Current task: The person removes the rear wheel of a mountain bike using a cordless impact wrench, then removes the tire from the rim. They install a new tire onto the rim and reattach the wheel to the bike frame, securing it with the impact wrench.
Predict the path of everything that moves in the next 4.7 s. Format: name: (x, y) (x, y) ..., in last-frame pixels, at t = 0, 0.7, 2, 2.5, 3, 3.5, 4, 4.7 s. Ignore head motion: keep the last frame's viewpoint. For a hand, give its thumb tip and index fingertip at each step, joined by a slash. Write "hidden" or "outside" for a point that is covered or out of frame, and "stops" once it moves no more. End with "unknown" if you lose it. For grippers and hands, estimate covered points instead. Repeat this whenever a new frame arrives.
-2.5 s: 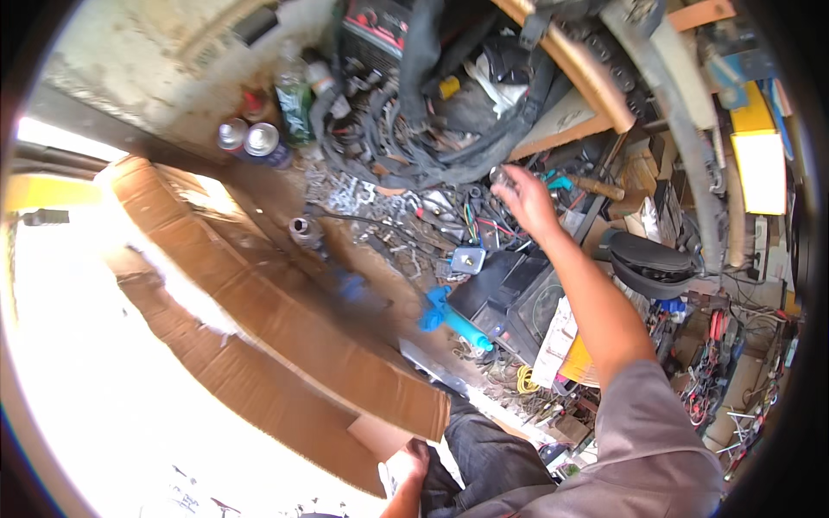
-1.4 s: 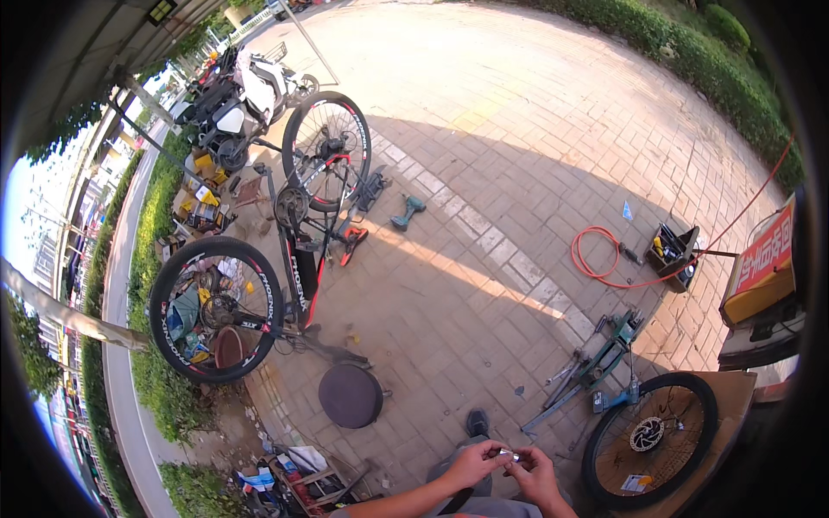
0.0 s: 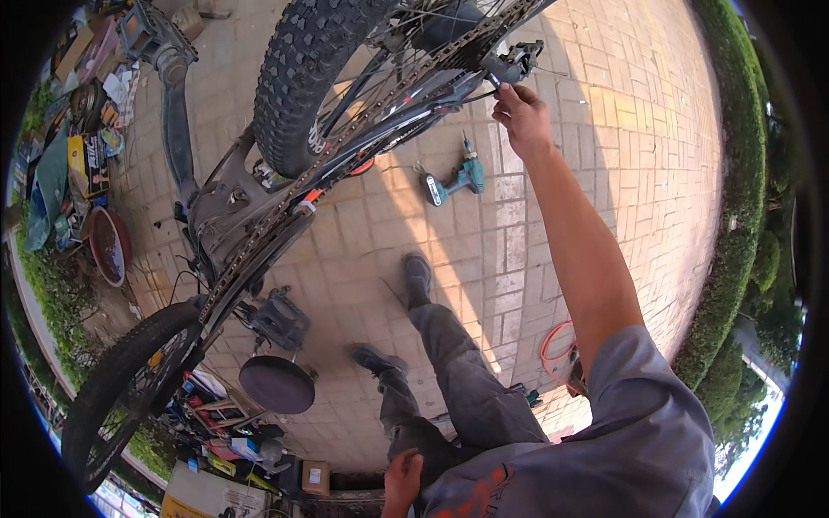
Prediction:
teal cordless impact wrench: (485, 430) (485, 430) (485, 430) (485, 432) (514, 485) (507, 500) (485, 515) (555, 488)
long metal extension bar: hidden hidden (511, 414) (511, 414) (522, 449) (536, 448) (562, 439) hidden
left hand: (419, 458)/(415, 452) (372, 444)/(363, 435) (522, 461)/(524, 455) (529, 454)/(529, 451) (527, 447)/(511, 452) (532, 441)/(526, 452) (521, 422)/(516, 403) (433, 451)/(422, 443)
right hand: (503, 83)/(498, 84) (472, 410)/(474, 411) (477, 439)/(472, 441) (481, 427)/(476, 428) (506, 480)/(508, 475) (493, 500)/(501, 492) (470, 516)/(473, 510) (542, 483)/(553, 474)

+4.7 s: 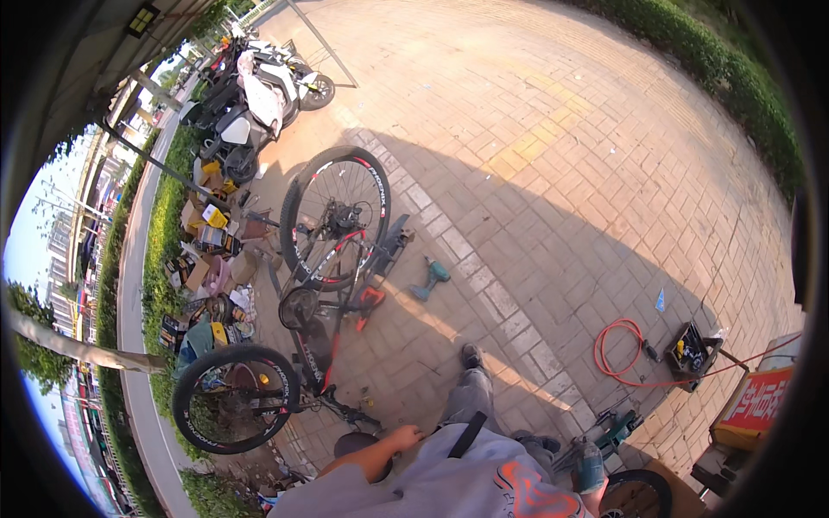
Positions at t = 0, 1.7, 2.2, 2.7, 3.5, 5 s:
teal cordless impact wrench: (587, 466) (376, 234) (377, 232) (376, 228) (374, 237) (383, 237)
left hand: (425, 437)/(422, 436) (293, 193)/(277, 190) unknown
right hand: (572, 467)/(588, 454) (362, 253)/(364, 248) (362, 251)/(364, 247) (357, 245)/(359, 244) (360, 253)/(360, 255) (376, 255)/(367, 255)

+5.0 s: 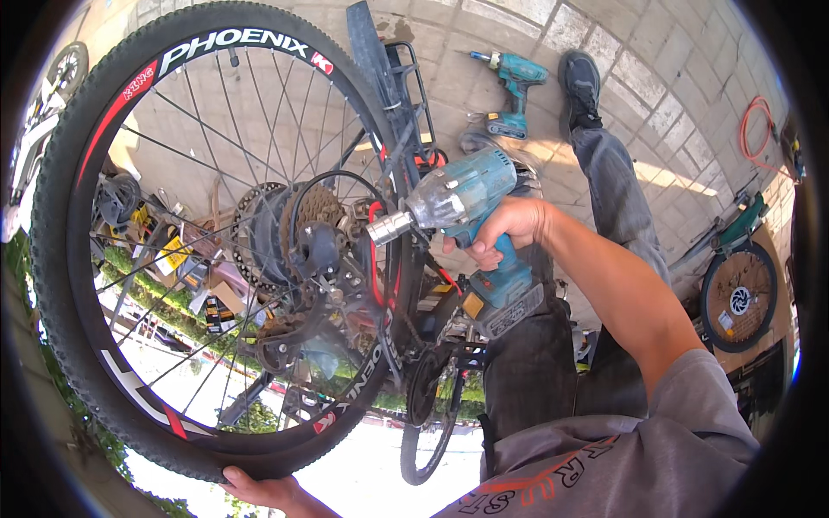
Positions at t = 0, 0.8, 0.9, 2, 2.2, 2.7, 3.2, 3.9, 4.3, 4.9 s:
teal cordless impact wrench: (477, 214) (556, 52) (558, 54) (565, 50) (565, 50) (565, 50) (565, 50) (581, 32) hidden hidden
chrome socket: (387, 229) (519, 7) (521, 8) outside outside outside outside outside hidden hidden
small metal axle fastener: hidden hidden hidden (359, 241) (359, 241) (380, 252) (497, 60) (467, 45) hidden hidden
left hand: (224, 467)/(203, 442) (231, 482)/(204, 451) (231, 480)/(205, 450) (231, 470)/(193, 440) (232, 470)/(194, 439) (227, 473)/(199, 444) (234, 455)/(214, 447) (228, 446)/(209, 440) (266, 419)/(226, 408) (218, 462)/(211, 429)
right hand: (481, 250)/(447, 249) (538, 46)/(543, 48) (540, 45)/(545, 47) (361, 251)/(364, 227) (361, 251)/(365, 228) (387, 267)/(392, 240) (504, 57)/(520, 61) (570, 55)/(576, 61) unknown

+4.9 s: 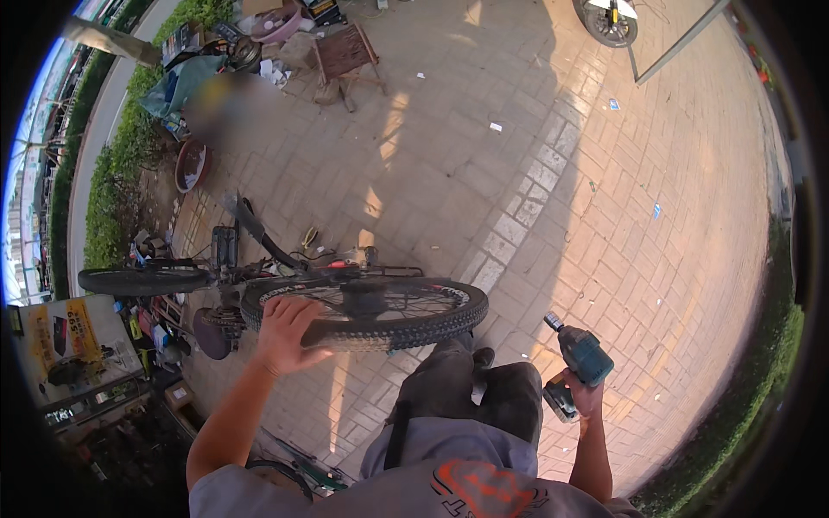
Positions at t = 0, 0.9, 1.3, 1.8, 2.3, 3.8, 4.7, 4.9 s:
teal cordless impact wrench: (582, 364) (390, 211) (365, 214) (380, 223) (386, 224) (394, 220) (407, 183) (394, 173)
chrome socket: (553, 321) (359, 238) (344, 248) (352, 256) (354, 257) (360, 252) (379, 191) (369, 176)
left hand: (330, 349)/(315, 308) (297, 324)/(269, 339) (303, 328)/(271, 351) (302, 335)/(278, 367) (304, 339)/(278, 371) (304, 338)/(278, 374) (308, 355)/(281, 389) (299, 359)/(273, 390)
right hand: (566, 372)/(571, 365) (412, 225)/(418, 224) (385, 231)/(391, 230) (391, 241)/(395, 242) (396, 241)/(399, 242) (400, 233)/(405, 240) (403, 194)/(406, 193) (392, 175)/(399, 176)

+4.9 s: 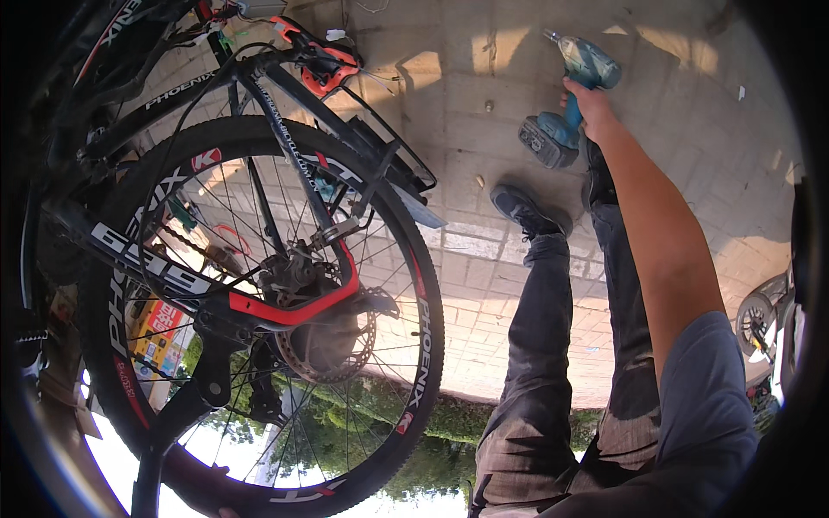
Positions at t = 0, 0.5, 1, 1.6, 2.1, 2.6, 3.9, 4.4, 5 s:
Phoenix rear wheel with knobby tire: (269, 317) (269, 317) (269, 317) (269, 317) (284, 325) (289, 315) (314, 293) (326, 299) (330, 304)
small metal axle fastener: hidden (344, 314) (356, 302) (489, 164) hidden hidden hidden hidden hidden
left hand: (212, 474)/(167, 443) (234, 491)/(188, 460) unknown
right hand: (573, 82)/(574, 89) (351, 334)/(349, 315) (355, 321)/(354, 304) (480, 180)/(487, 161) (458, 342)/(475, 294) (165, 206)/(175, 177) (394, 470)/(380, 448) (239, 476)/(257, 454) (244, 474)/(255, 452)

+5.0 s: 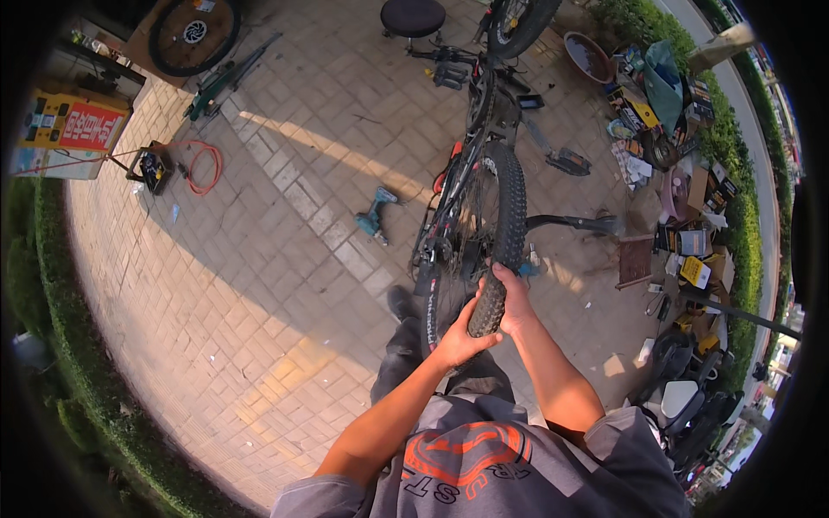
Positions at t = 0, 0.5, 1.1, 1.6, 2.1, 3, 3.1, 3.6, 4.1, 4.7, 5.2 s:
Phoenix rear wheel with knobby tire: (482, 253) (474, 255) (477, 258) (466, 257) (479, 259) (491, 252) (489, 253) (490, 257) (486, 259) (483, 258) (479, 257)
left hand: (499, 337)/(480, 299) (403, 262)/(415, 278) (427, 250)/(432, 266) (426, 230)/(437, 255) (428, 256)/(431, 267) (437, 277)/(433, 274) (435, 276)/(432, 274) (440, 276)/(438, 275) (434, 267)/(435, 271) (430, 269)/(431, 271) (426, 271)/(428, 272)
right hand: (497, 265)/(488, 265) (489, 269)/(481, 268) (484, 291)/(475, 284) (473, 304)/(473, 294) (485, 299)/(479, 286) (506, 289)/(495, 279) (506, 287)/(494, 277) (511, 290)/(498, 280) (504, 283)/(492, 276) (494, 288)/(485, 276) (483, 286)/(478, 276)

